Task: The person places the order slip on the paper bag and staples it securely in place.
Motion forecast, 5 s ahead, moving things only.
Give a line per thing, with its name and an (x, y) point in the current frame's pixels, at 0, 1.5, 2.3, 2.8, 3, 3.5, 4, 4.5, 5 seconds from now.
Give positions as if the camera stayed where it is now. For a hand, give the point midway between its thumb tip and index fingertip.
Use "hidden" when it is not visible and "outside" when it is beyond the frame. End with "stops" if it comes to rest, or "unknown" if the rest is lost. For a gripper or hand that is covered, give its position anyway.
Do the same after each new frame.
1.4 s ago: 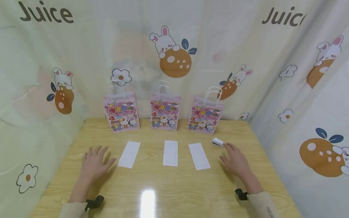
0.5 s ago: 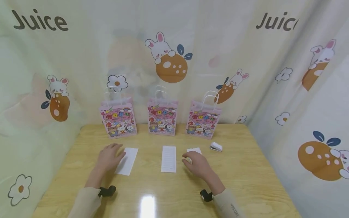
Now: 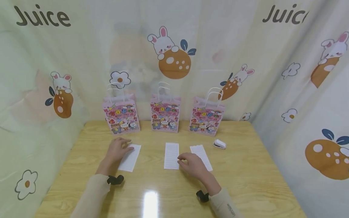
white order slip: (130, 158) (129, 144) (119, 118) (120, 114) (121, 113) (125, 115) (129, 119) (131, 128) (133, 137)
pink cartoon paper bag: (122, 115) (122, 115) (122, 115) (122, 115) (124, 116) (127, 118) (129, 122) (131, 133) (133, 140)
left hand: (140, 143) (131, 134) (121, 110) (121, 105) (122, 105) (125, 104) (130, 109) (132, 119) (134, 127)
right hand: (183, 159) (164, 151) (162, 141) (166, 146) (168, 148) (174, 151) (205, 143) (226, 136) (223, 141)

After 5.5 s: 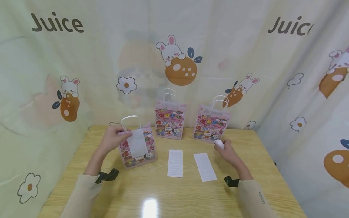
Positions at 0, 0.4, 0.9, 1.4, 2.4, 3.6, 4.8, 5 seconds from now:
white order slip: (137, 143) (138, 144) (141, 146) (140, 149) (141, 148) (137, 150) stops
pink cartoon paper bag: (137, 147) (138, 148) (141, 149) (140, 151) (141, 151) (138, 154) stops
small white stapler: (219, 144) (196, 135) (161, 130) (140, 131) (139, 133) (135, 135) stops
right hand: (222, 142) (197, 135) (163, 130) (143, 132) (144, 134) (138, 138) unknown

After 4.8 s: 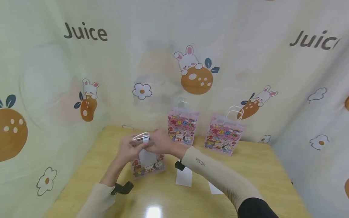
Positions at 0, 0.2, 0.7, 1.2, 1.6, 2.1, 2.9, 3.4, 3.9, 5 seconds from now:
white order slip: (148, 155) (147, 155) (149, 154) (150, 152) (150, 150) (149, 149) (143, 134) (144, 128) hidden (145, 126)
pink cartoon paper bag: (149, 158) (149, 158) (149, 158) (150, 157) (150, 155) (149, 154) (144, 138) (145, 131) hidden (144, 129)
small white stapler: (147, 138) (146, 138) (146, 139) (150, 137) (163, 144) (183, 150) (223, 152) (233, 158) hidden (236, 164)

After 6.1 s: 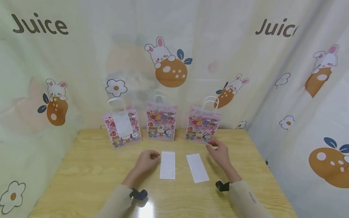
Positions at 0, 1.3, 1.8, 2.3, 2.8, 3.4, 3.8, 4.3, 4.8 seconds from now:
white order slip: (168, 165) (165, 166) (163, 166) (160, 143) (162, 138) (161, 139) stops
pink cartoon paper bag: (161, 122) (161, 122) (161, 124) (163, 131) (165, 139) (162, 144) (161, 143) stops
left hand: (166, 155) (169, 153) (165, 151) (162, 133) (163, 128) (162, 128) (160, 126) (161, 129) (160, 130)
right hand: (212, 143) (182, 124) (180, 121) (184, 127) (185, 135) (174, 126) (172, 128) (171, 129) (179, 127)

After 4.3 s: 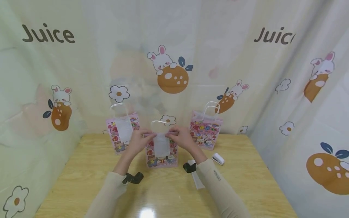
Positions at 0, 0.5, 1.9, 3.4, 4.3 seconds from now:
small white stapler: (218, 159) (218, 159) (218, 158) (190, 141) (161, 131)
right hand: (173, 134) (180, 132) (221, 156) (192, 139) (165, 131)

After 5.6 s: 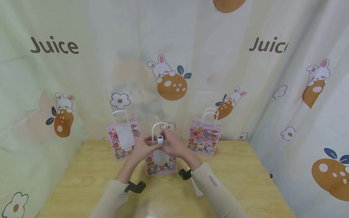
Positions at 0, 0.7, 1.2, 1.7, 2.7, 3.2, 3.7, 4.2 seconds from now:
small white stapler: (160, 140) (160, 140) (160, 141) (159, 141) (161, 141) (162, 143) (165, 141) (180, 141)
right hand: (165, 140) (169, 145) (166, 145) (166, 145) (174, 138) (166, 141) (171, 139) (185, 139)

